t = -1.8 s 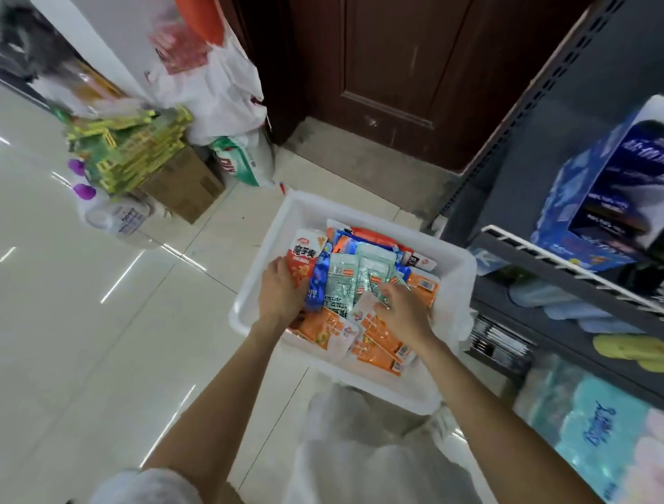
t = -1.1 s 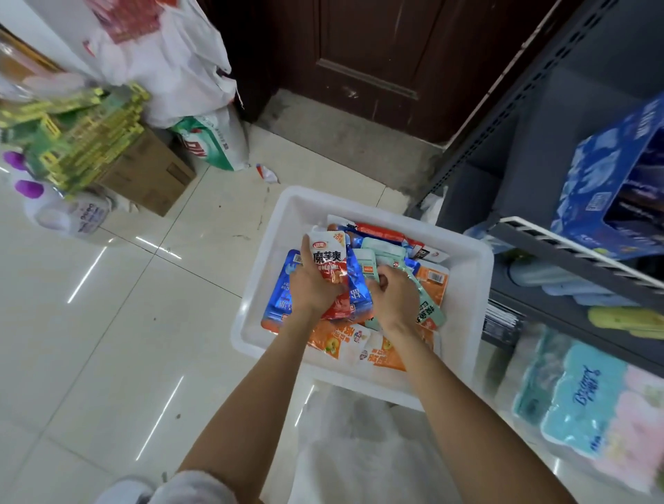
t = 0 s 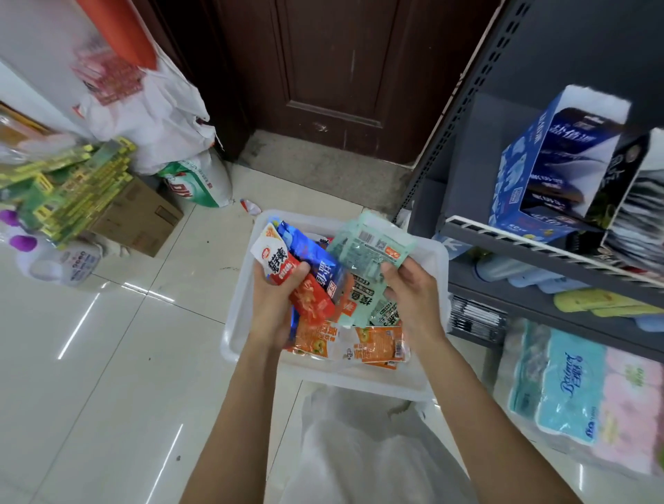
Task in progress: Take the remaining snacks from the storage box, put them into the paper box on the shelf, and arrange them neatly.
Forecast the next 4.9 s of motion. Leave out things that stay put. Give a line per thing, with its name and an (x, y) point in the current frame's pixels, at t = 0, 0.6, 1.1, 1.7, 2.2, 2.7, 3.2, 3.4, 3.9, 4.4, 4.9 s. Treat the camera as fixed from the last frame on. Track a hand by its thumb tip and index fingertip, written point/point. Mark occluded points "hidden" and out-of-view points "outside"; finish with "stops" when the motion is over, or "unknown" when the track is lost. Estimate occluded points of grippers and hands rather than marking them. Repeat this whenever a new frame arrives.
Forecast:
red and white snack packet: (290, 272) (293, 255) (346, 257) (517, 286) outside outside outside outside outside outside outside
blue snack packet: (313, 260) (329, 263) (380, 226) hidden hidden hidden hidden hidden hidden hidden outside
mint green snack packet: (376, 262) (433, 256) (431, 259) (609, 313) outside outside outside outside stops
mint green snack packet: hidden (389, 260) (389, 261) (556, 298) outside outside outside outside outside outside outside
left hand: (310, 269)/(286, 247) (318, 255)/(270, 221) (380, 276)/(355, 241) (541, 322)/(533, 283) outside outside outside outside outside outside outside
right hand: (382, 263)/(379, 253) (445, 250)/(440, 232) (445, 248)/(437, 236) (635, 312)/(624, 296) outside outside outside outside outside outside outside

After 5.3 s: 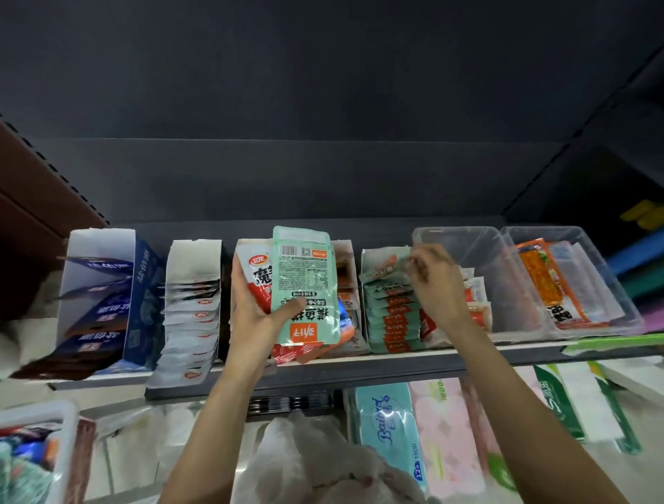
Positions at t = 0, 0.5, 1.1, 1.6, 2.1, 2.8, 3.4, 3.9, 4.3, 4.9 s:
red and white snack packet: (258, 275) (284, 264) (317, 260) (284, 266) (278, 277) (328, 269) (314, 272) (316, 275) (315, 279) (356, 315)
blue snack packet: (345, 320) (369, 315) hidden hidden hidden hidden (357, 272) (356, 267) (358, 270) (415, 319)
mint green snack packet: (388, 265) (392, 287) (392, 287) (392, 287) hidden hidden hidden hidden hidden hidden
mint green snack packet: (305, 285) (329, 274) (404, 260) (454, 235) (411, 245) (404, 261) (397, 277) hidden hidden hidden
mint green snack packet: hidden hidden (361, 276) (335, 275) (330, 285) (378, 280) (440, 208) (394, 250) (386, 276) hidden
left hand: (304, 301)/(255, 249) (332, 291)/(290, 244) (350, 274)/(314, 233) (317, 277)/(281, 244) (311, 284)/(274, 250) (354, 273)/(327, 243) (324, 258)/(284, 225) (327, 259)/(315, 247) (325, 262)/(312, 248) (375, 299)/(371, 289)
right hand: (411, 265)/(406, 260) (389, 271)/(378, 250) (413, 266)/(436, 250) (462, 240)/(453, 243) (414, 254)/(404, 256) (395, 292)/(376, 268) (446, 217)/(448, 204) (410, 244)/(397, 236) (410, 266)/(403, 262) (425, 317)/(413, 311)

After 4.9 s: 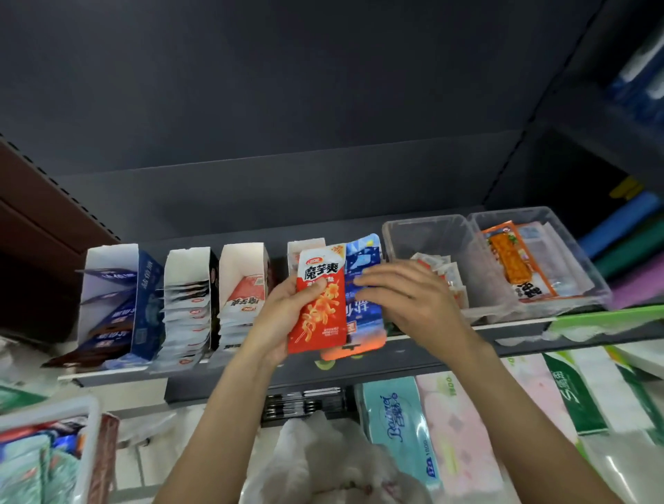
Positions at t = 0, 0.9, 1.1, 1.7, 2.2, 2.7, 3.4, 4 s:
red and white snack packet: (319, 299) (190, 259) (218, 264) (245, 289) stops
blue snack packet: (363, 296) (370, 355) (351, 335) (268, 319) (208, 260) (169, 229) (108, 293) (108, 298)
left hand: (326, 281)/(328, 274) (175, 266)/(166, 256) (203, 267)/(196, 259) (227, 295)/(244, 270) (185, 277)/(182, 265) (98, 286)/(98, 267) (72, 317)/(78, 308) outside
right hand: (367, 292)/(357, 288) (389, 353)/(394, 341) (371, 334)/(375, 321) (267, 279)/(269, 277) (218, 262)/(223, 246) (186, 227)/(192, 213) (122, 279)/(127, 271) outside

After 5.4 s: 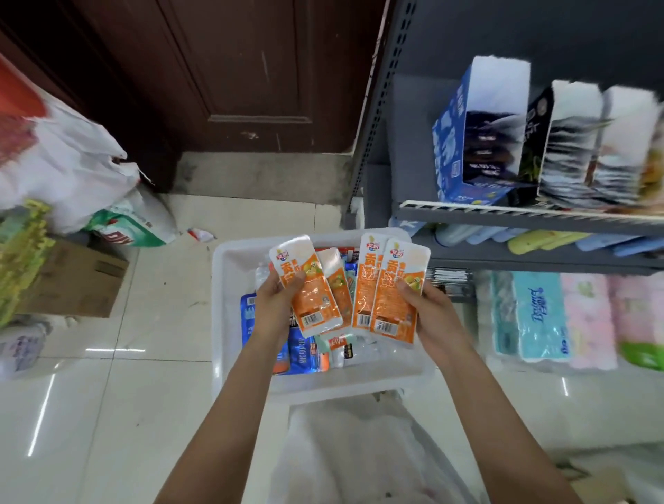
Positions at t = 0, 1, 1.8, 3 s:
orange and white snack packet: (400, 291) outside outside outside
orange and white snack packet: (367, 283) outside outside outside
orange and white snack packet: (305, 285) (648, 298) outside outside
left hand: (304, 274)/(301, 268) outside/(659, 272) outside outside
right hand: (396, 284)/(392, 275) outside outside outside

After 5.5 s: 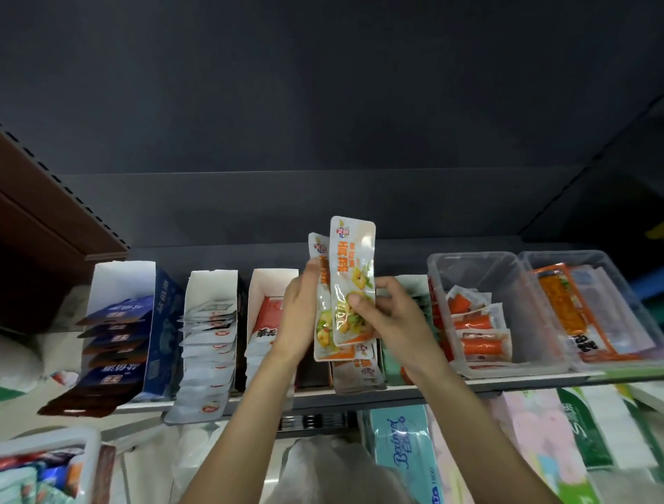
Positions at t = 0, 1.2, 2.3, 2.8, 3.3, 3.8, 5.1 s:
orange and white snack packet: (353, 279) (390, 205) (344, 280) stops
orange and white snack packet: (324, 301) (346, 274) (347, 300) stops
mint green snack packet: hidden hidden hidden hidden (31, 477) (31, 477) outside
left hand: (317, 256)/(343, 268) (333, 279)/(337, 272) (339, 292)/(340, 284) outside outside outside outside
right hand: (346, 297)/(356, 287) (391, 215)/(391, 198) (357, 275)/(348, 263) (254, 457)/(238, 439) outside outside/(50, 494) outside

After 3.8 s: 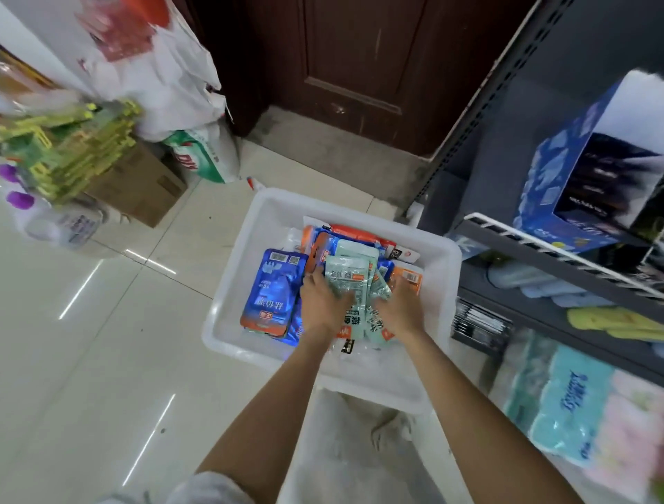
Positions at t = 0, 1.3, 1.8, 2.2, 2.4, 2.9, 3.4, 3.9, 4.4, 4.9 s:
mint green snack packet: (347, 286) outside outside outside outside outside outside outside stops
mint green snack packet: (359, 256) outside outside outside outside outside outside outside outside outside
mint green snack packet: (378, 310) outside outside outside outside outside outside outside outside outside
left hand: (353, 291)/(318, 268) outside/(651, 378) outside outside outside outside outside outside outside outside
right hand: (369, 297)/(382, 281) outside outside outside outside outside outside outside outside outside

